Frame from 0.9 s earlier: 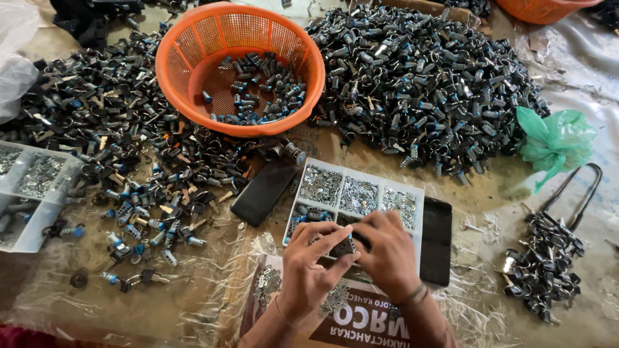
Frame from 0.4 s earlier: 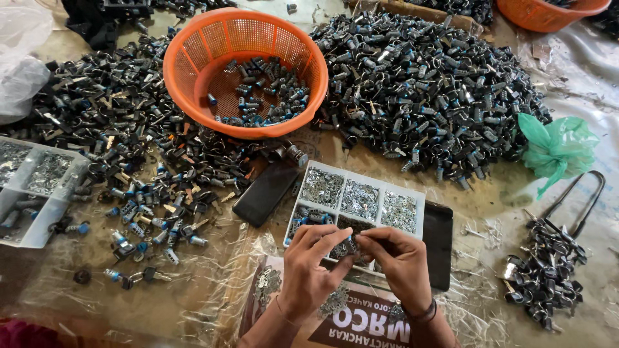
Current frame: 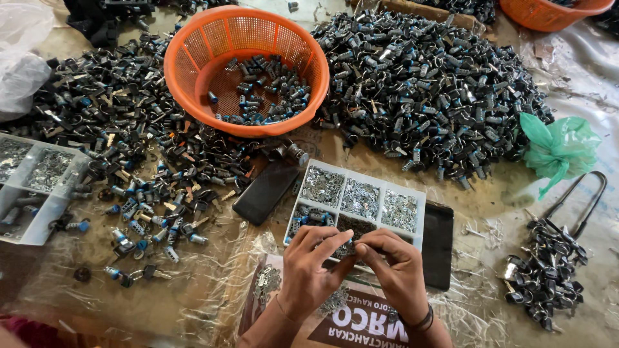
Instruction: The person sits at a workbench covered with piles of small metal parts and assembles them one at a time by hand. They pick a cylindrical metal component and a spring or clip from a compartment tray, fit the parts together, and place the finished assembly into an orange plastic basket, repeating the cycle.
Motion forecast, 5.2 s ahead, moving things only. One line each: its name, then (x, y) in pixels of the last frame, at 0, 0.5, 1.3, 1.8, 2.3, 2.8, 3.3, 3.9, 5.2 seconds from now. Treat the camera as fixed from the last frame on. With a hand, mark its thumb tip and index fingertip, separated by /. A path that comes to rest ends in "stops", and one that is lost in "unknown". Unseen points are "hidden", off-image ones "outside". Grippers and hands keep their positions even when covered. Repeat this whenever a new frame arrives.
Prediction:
right hand: (359, 250)/(358, 247) (369, 239)/(374, 232) (360, 244)/(359, 245) (358, 245)/(360, 243) (357, 243)/(363, 235) (355, 244)/(360, 235) (361, 243)/(363, 241) (363, 233)/(366, 230) (356, 238)/(355, 223)

